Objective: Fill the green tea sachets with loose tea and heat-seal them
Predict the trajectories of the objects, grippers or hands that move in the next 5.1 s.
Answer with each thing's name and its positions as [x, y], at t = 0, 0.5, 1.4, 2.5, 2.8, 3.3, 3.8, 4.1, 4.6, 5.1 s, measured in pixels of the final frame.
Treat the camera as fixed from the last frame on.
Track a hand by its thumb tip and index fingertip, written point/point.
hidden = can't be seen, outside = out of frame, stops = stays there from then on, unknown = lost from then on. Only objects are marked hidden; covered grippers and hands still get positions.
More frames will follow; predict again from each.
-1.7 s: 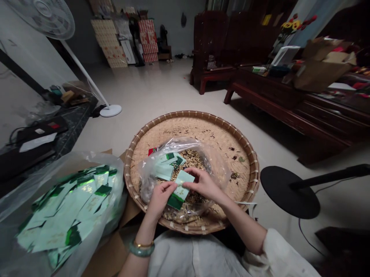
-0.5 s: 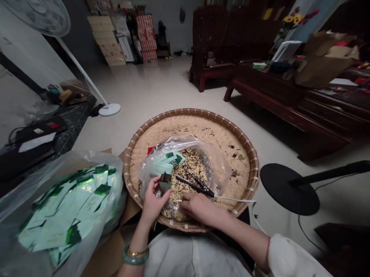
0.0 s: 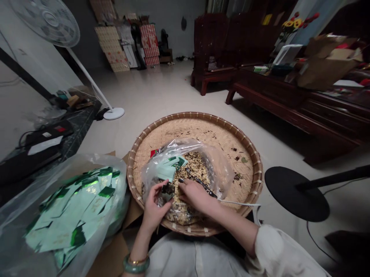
green tea sachet: [165, 193] [165, 193] [168, 193] [174, 190] [176, 193] [175, 190] [176, 196] [177, 200] stops
left hand: [172, 198]/[165, 185] [170, 197]/[164, 184] [175, 196]/[168, 183] [173, 187]/[171, 187] [182, 194]/[178, 184] [181, 195]/[179, 190] [182, 201]/[180, 189] [178, 201]/[179, 187] [172, 202]/[178, 185] [172, 203]/[179, 186]
right hand: [182, 196]/[181, 192] [187, 192]/[182, 191] [187, 184]/[183, 180] [177, 186]/[179, 184] [177, 182]/[182, 186] [180, 178]/[185, 183] [182, 190]/[179, 188] [187, 203]/[183, 203] [187, 199]/[184, 199] [185, 199]/[179, 198]

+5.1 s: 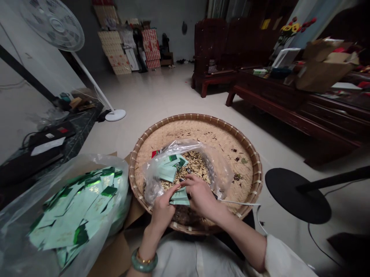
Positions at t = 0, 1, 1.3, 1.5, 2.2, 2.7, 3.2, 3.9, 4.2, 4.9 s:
green tea sachet: [180, 197] [175, 193] [179, 200] [178, 199] [170, 193] [176, 197] [180, 203] [180, 201] [180, 201] [176, 200]
black handheld heat sealer: hidden hidden hidden hidden [196, 174] [192, 185] [190, 184] stops
left hand: [173, 202]/[180, 185] [182, 197]/[178, 191] [177, 189]/[182, 192] [186, 194]/[183, 189] [177, 188]/[175, 185] [186, 196]/[183, 191] [182, 188]/[186, 195] [180, 186]/[185, 194] [179, 186]/[183, 195] [175, 186]/[180, 194]
right hand: [186, 198]/[180, 197] [180, 192]/[180, 189] [181, 185]/[185, 192] [182, 182]/[184, 190] [195, 185]/[200, 166] [194, 190]/[189, 185] [190, 187]/[188, 189] [189, 186]/[189, 190] [191, 184]/[190, 188] [193, 184]/[191, 186]

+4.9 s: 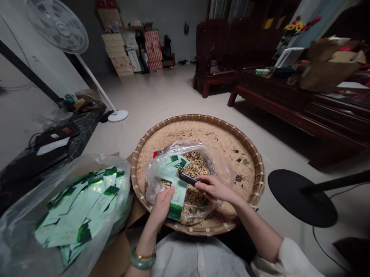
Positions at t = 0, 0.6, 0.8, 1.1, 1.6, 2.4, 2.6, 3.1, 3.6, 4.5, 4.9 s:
green tea sachet: [177, 200] [183, 207] [183, 207] [101, 190] [94, 189] stops
green tea sachet: hidden hidden hidden hidden [172, 166] [177, 186] [181, 194] [182, 193] [178, 189] [181, 188] [176, 184]
black handheld heat sealer: [193, 182] [197, 184] [198, 184] stops
left hand: [177, 187]/[181, 194] [185, 192]/[182, 205] [183, 193]/[182, 203] [101, 202]/[125, 174] [157, 185]/[159, 178] [168, 183]/[178, 184] [182, 194]/[183, 185] [183, 191]/[183, 184] [174, 187]/[174, 184] [180, 193]/[180, 178] [177, 187]/[174, 175]
right hand: [194, 184]/[193, 187] [183, 183]/[184, 186] [182, 180]/[185, 189] [186, 166]/[184, 169] [173, 178]/[175, 171] [196, 185]/[192, 189] [200, 182]/[193, 184] [189, 182]/[185, 176] [184, 189]/[184, 190] [192, 173]/[190, 187] [194, 163]/[185, 154]

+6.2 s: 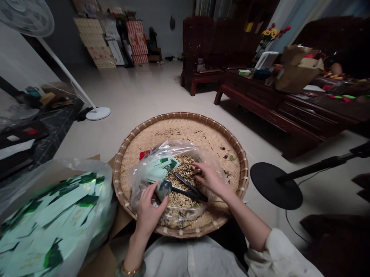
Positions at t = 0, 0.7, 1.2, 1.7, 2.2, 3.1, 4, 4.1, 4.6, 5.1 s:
green tea sachet: [163, 190] [164, 191] [167, 191] [168, 190] [168, 192] [166, 194] [159, 196] [159, 196] [162, 195] [159, 199]
right hand: [196, 177]/[190, 165] [193, 178]/[186, 171] [196, 176]/[192, 171] [196, 175]/[192, 170] [177, 189]/[168, 182] [180, 185]/[170, 180] [184, 204]/[179, 208] [183, 205]/[177, 206] [180, 191]/[176, 190] [177, 190]/[172, 190]

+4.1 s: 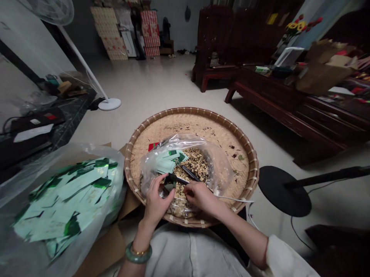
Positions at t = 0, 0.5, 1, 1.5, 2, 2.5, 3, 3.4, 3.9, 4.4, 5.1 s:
green tea sachet: [168, 185] [170, 184] [167, 188] [170, 189] [173, 189] [177, 186] [181, 189] [178, 184] [177, 194] [177, 191] [168, 182]
left hand: [171, 187]/[167, 174] [172, 187]/[169, 174] [170, 190]/[167, 177] [172, 193]/[172, 179] [174, 196]/[174, 178] [176, 188]/[176, 183] [181, 190]/[178, 186] [175, 188]/[171, 183] [176, 185]/[176, 184] [188, 194]/[184, 188] [177, 186]/[174, 180]
right hand: [189, 196]/[183, 196] [188, 182]/[185, 181] [186, 180]/[182, 180] [183, 178]/[180, 178] [178, 196]/[178, 197] [180, 191]/[182, 194] [184, 186]/[184, 186] [202, 162]/[200, 162] [178, 185]/[183, 191] [182, 178]/[183, 179] [194, 187]/[191, 172]

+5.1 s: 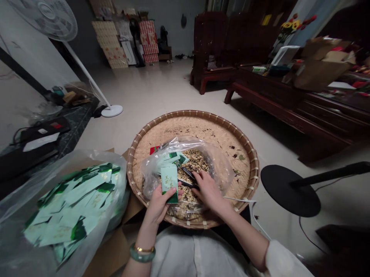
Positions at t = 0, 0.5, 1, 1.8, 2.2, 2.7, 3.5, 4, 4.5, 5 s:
green tea sachet: [169, 184] [170, 187] [179, 196] [179, 195] [179, 195] [179, 194] [178, 196] [176, 192] [182, 200] [93, 199]
black handheld heat sealer: [193, 182] [196, 171] [188, 179] [190, 179] [190, 179] [191, 178] [189, 179] [194, 176] [188, 172] hidden
left hand: [178, 188]/[175, 182] [173, 184]/[175, 181] [187, 196]/[184, 194] [178, 184]/[183, 187] [178, 185]/[183, 188] [178, 185]/[182, 190] [179, 186]/[183, 191] [173, 185]/[179, 188] [182, 189]/[185, 200] [125, 188]/[136, 167]
right hand: [196, 189]/[193, 174] [196, 180]/[195, 166] [189, 184]/[185, 183] [190, 184]/[188, 182] [190, 184]/[189, 186] [191, 180]/[192, 185] [189, 183]/[191, 188] [194, 182]/[195, 175] [179, 178]/[187, 187] [170, 174]/[170, 167]

